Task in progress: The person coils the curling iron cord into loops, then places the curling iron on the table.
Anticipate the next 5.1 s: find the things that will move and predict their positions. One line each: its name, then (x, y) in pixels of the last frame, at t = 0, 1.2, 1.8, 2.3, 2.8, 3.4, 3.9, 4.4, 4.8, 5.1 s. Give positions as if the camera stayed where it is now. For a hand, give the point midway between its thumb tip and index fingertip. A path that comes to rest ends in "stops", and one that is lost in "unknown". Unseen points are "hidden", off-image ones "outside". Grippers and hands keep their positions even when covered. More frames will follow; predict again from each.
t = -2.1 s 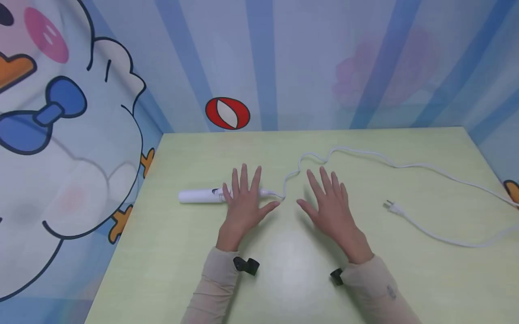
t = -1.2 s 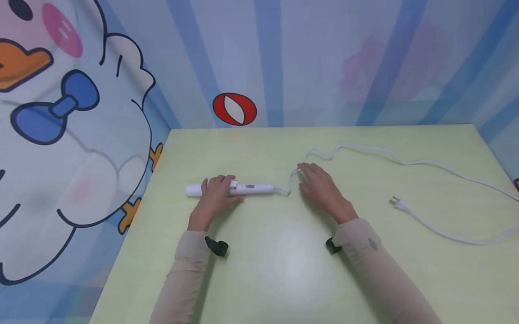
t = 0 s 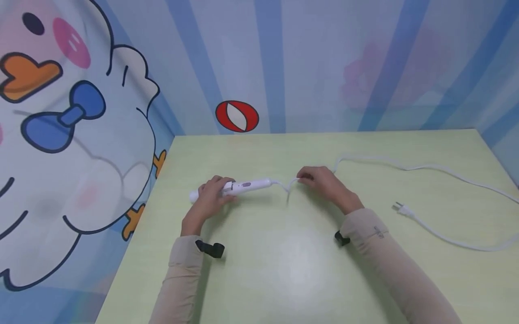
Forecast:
white curling iron with cord: (232, 189) (246, 195) (243, 183) (246, 178) (249, 180) (254, 191) (256, 200) (252, 194) (249, 187) (247, 183)
left hand: (238, 187) (255, 195) (252, 180) (254, 176) (256, 180) (261, 193) (266, 200) (261, 193) (258, 187) (256, 182)

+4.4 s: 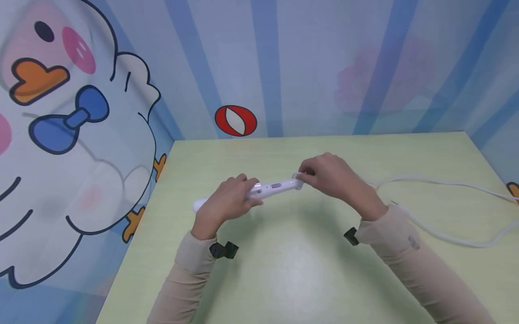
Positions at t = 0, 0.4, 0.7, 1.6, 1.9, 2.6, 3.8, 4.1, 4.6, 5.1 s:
white curling iron with cord: (251, 193) (248, 186) (247, 182) (251, 181) (253, 187) (256, 192) (244, 177) (243, 176) (249, 180) (251, 187)
left hand: (260, 193) (256, 187) (255, 183) (258, 184) (259, 188) (266, 194) (254, 177) (253, 176) (258, 181) (258, 189)
right hand: (294, 178) (289, 176) (288, 179) (292, 185) (296, 185) (298, 173) (286, 184) (286, 187) (287, 186) (298, 179)

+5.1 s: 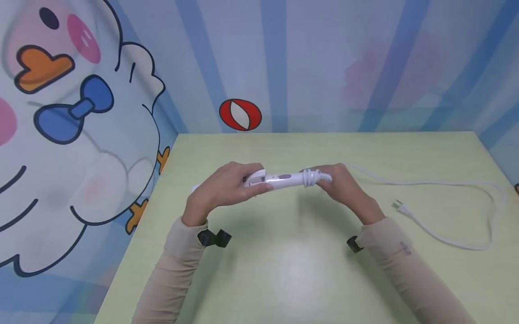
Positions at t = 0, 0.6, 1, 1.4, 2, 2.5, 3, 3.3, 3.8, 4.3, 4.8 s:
white curling iron with cord: (256, 183) (262, 188) (259, 184) (258, 182) (259, 175) (265, 177) (268, 185) (271, 191) (270, 194) (267, 187) (263, 175)
left hand: (264, 185) (270, 191) (271, 184) (270, 180) (269, 173) (273, 178) (275, 186) (277, 193) (279, 195) (279, 186) (274, 172)
right hand: (303, 176) (306, 164) (304, 169) (300, 173) (295, 179) (300, 179) (308, 178) (305, 174) (309, 170) (307, 171) (304, 169)

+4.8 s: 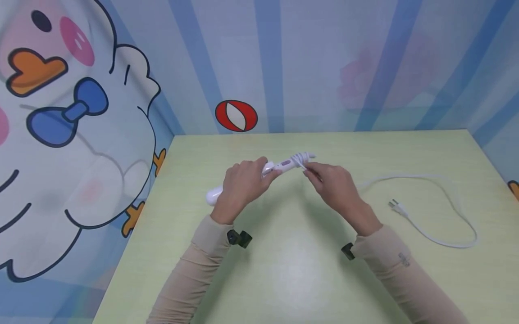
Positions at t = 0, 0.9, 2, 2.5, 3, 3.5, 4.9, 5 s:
white curling iron with cord: (259, 176) (267, 174) (273, 190) (271, 195) (268, 189) (262, 177) (273, 170) (275, 170)
left hand: (270, 172) (275, 172) (277, 191) (277, 196) (279, 188) (274, 175) (279, 169) (280, 170)

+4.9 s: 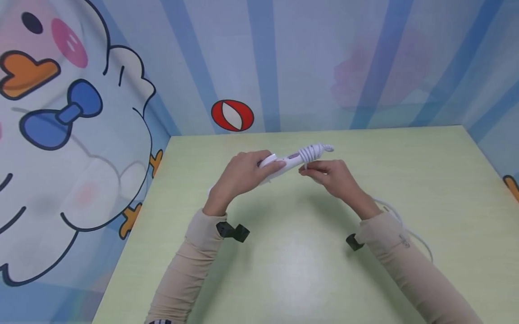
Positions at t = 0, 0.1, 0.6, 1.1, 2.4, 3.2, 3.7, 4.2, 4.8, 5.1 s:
white curling iron with cord: (269, 169) (272, 169) (274, 179) (275, 189) (264, 176) (266, 166) (274, 175) (278, 185) (277, 194) (275, 194)
left hand: (275, 167) (276, 169) (275, 179) (280, 190) (277, 174) (274, 164) (280, 171) (281, 185) (284, 195) (284, 194)

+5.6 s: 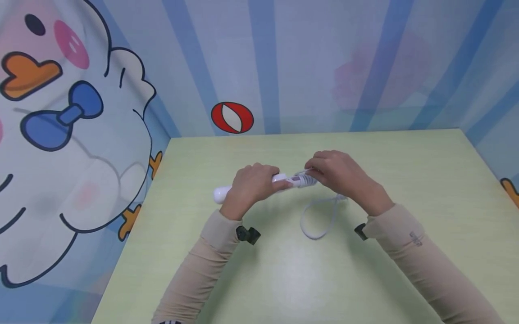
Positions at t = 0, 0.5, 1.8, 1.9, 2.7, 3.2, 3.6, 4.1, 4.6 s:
white curling iron with cord: (271, 185) (266, 174) (275, 177) (276, 178) (279, 193) (276, 195) (274, 193) (267, 183) (268, 169)
left hand: (280, 185) (276, 172) (279, 175) (279, 176) (282, 193) (284, 196) (285, 192) (280, 180) (277, 168)
right hand: (302, 172) (299, 172) (297, 177) (297, 176) (302, 174) (307, 174) (304, 175) (299, 175) (296, 180)

